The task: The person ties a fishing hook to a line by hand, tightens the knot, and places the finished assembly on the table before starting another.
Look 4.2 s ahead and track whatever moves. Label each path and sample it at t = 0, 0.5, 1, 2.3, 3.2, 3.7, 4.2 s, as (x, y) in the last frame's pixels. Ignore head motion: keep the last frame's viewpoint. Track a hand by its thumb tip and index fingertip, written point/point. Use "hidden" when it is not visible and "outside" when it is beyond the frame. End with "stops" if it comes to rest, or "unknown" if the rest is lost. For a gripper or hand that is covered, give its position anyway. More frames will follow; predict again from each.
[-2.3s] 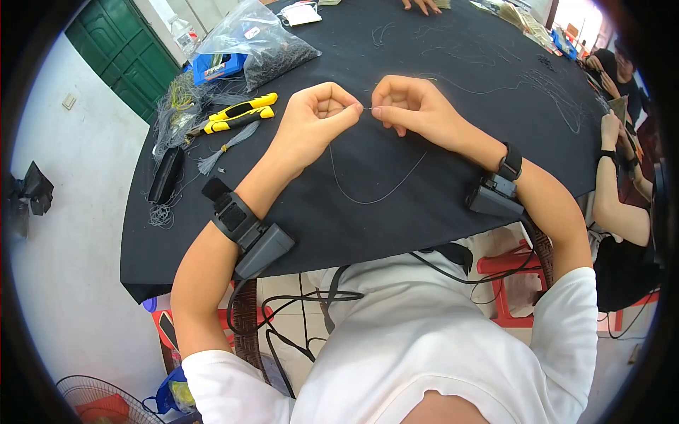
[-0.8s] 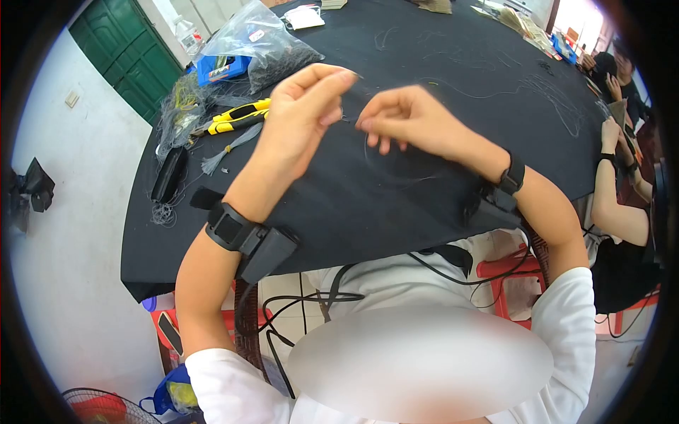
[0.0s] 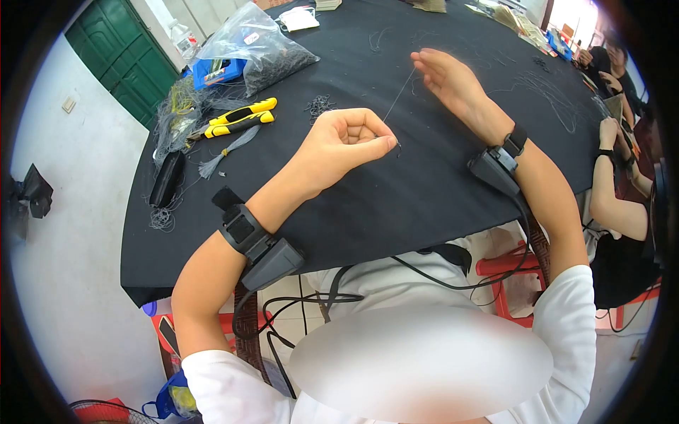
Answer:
grey fishing line with hook: (398, 98) (365, 144) (367, 157) (368, 165) (364, 142) (366, 121) (381, 115)
left hand: (393, 141)/(390, 143) (357, 106)/(354, 100) (357, 107)/(355, 100) (358, 111)/(357, 106) (348, 98)/(352, 99) (356, 101)/(356, 99) (366, 108)/(363, 105)
right hand: (426, 56)/(420, 55) (391, 80)/(385, 81) (381, 110)/(381, 111) (379, 103)/(376, 106) (374, 126)/(376, 125) (386, 110)/(388, 106) (392, 93)/(395, 90)

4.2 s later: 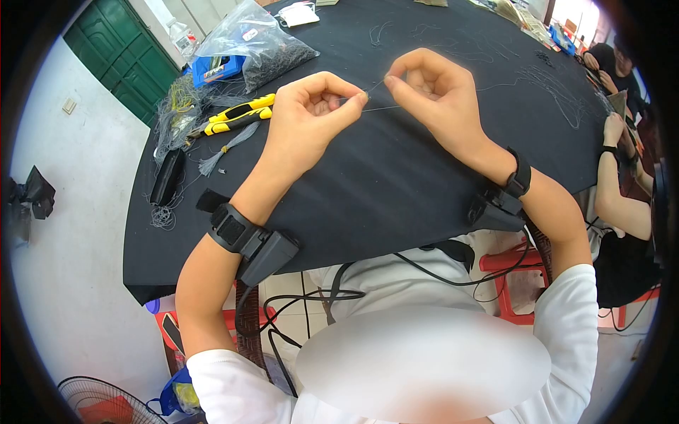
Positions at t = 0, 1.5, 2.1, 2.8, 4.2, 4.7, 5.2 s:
grey fishing line with hook: (380, 108) (365, 114) (376, 111) (374, 110) (368, 110) (375, 118) (375, 121)
right hand: (391, 85)/(394, 82) (378, 114)/(381, 108) (385, 98)/(384, 90) (386, 102)/(385, 95) (385, 113)/(386, 110) stops

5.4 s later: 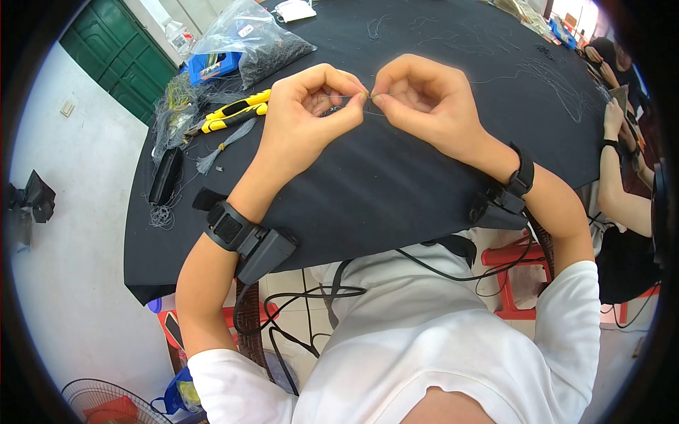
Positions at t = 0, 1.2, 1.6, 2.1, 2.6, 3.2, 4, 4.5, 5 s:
grey fishing line with hook: (373, 113) (375, 130) (357, 111) (376, 96) (381, 99) (364, 109) (384, 102) (374, 107) (352, 109)
left hand: (360, 105)/(359, 98) (358, 93)/(361, 84) (354, 85)/(356, 80) (366, 98)/(364, 94) (367, 107)/(371, 100) (356, 88)/(359, 79) (373, 107)/(373, 103) (367, 95)/(369, 87) (347, 85)/(351, 78)
right hand: (381, 104)/(380, 97) (373, 103)/(379, 111) (371, 112)/(379, 111) (383, 86)/(379, 77) (385, 84)/(380, 77) (377, 96)/(380, 95) (385, 83)/(379, 77) (378, 95)/(381, 95) (368, 116)/(378, 117)

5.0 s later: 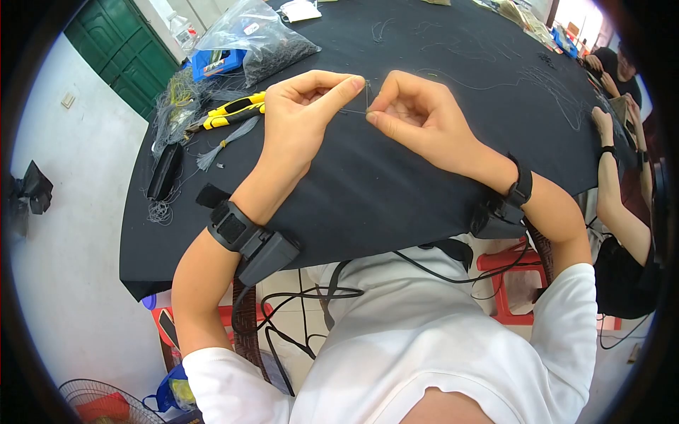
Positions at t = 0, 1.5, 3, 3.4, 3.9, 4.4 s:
grey fishing line with hook: (359, 111) (358, 122) (371, 139) (377, 100) (394, 108) (364, 117)
left hand: (354, 87)/(359, 80) (358, 85)/(361, 83) (361, 90)/(364, 88) (365, 94)/(369, 92) (384, 118)/(387, 113) (364, 89)/(367, 84)
right hand: (375, 119)/(384, 120) (375, 124)/(380, 122) (370, 120)/(377, 120) (387, 96)/(385, 88) (391, 84)/(392, 78) (377, 110)/(381, 110)

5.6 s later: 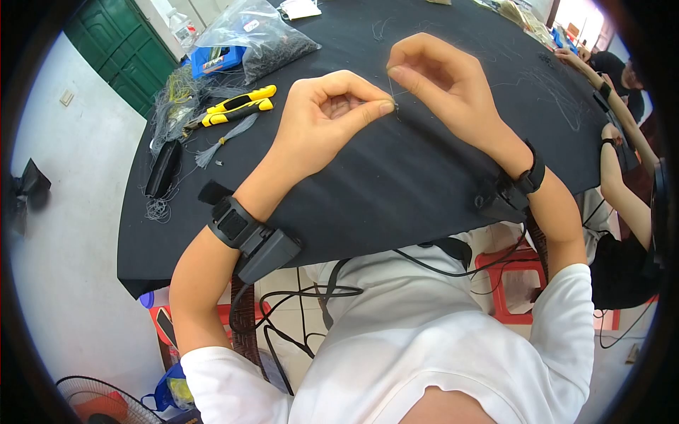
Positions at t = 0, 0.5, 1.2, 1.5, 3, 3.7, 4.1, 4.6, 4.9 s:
grey fishing line with hook: (394, 96) (393, 98) (365, 107) (357, 84) (321, 85) (292, 93) (300, 109) (321, 98) (330, 115)
left hand: (383, 110)/(386, 104) (382, 99)/(383, 92) (365, 88)/(364, 85) (348, 75)/(346, 72) (270, 59)/(260, 57) (214, 73)/(205, 76) (230, 52)/(228, 53) (319, 50)/(323, 40) (292, 44)/(293, 39)
right hand: (397, 74)/(395, 67) (394, 79)/(394, 75) (374, 120)/(374, 117) (382, 97)/(377, 86) (372, 115)/(373, 134) (369, 126)/(368, 143) (369, 122)/(370, 137) (372, 127)/(373, 139) (371, 129)/(374, 142)

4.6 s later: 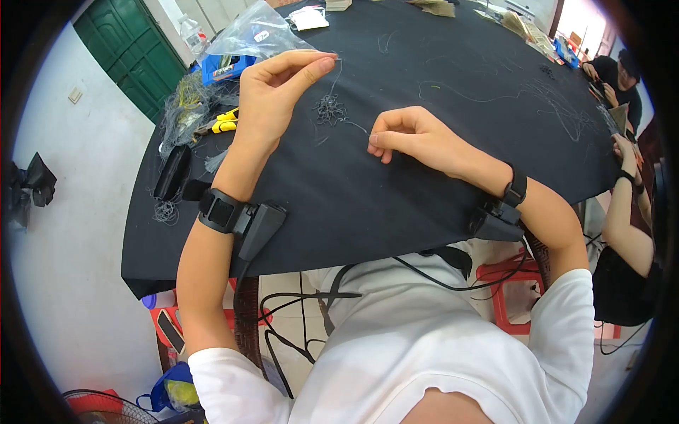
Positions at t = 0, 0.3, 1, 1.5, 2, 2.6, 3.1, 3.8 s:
grey fishing line with hook: (328, 111) (336, 128) (297, 100) (353, 129) (381, 59) (517, 77) (556, 91) (553, 100)
left hand: (327, 67)/(331, 56) (301, 59)/(302, 54) (217, 71)/(213, 72) (305, 58)/(308, 48) (296, 56)/(296, 50) (355, 109)/(360, 109) (366, 122)/(367, 139) (369, 120)/(383, 128)
right hand: (375, 139)/(375, 151) (374, 142)/(377, 154) (379, 142)/(384, 157) (393, 113)/(381, 93) (424, 75)/(414, 81) (539, 36)/(535, 36) (547, 26)/(545, 30) (545, 59)/(543, 57)

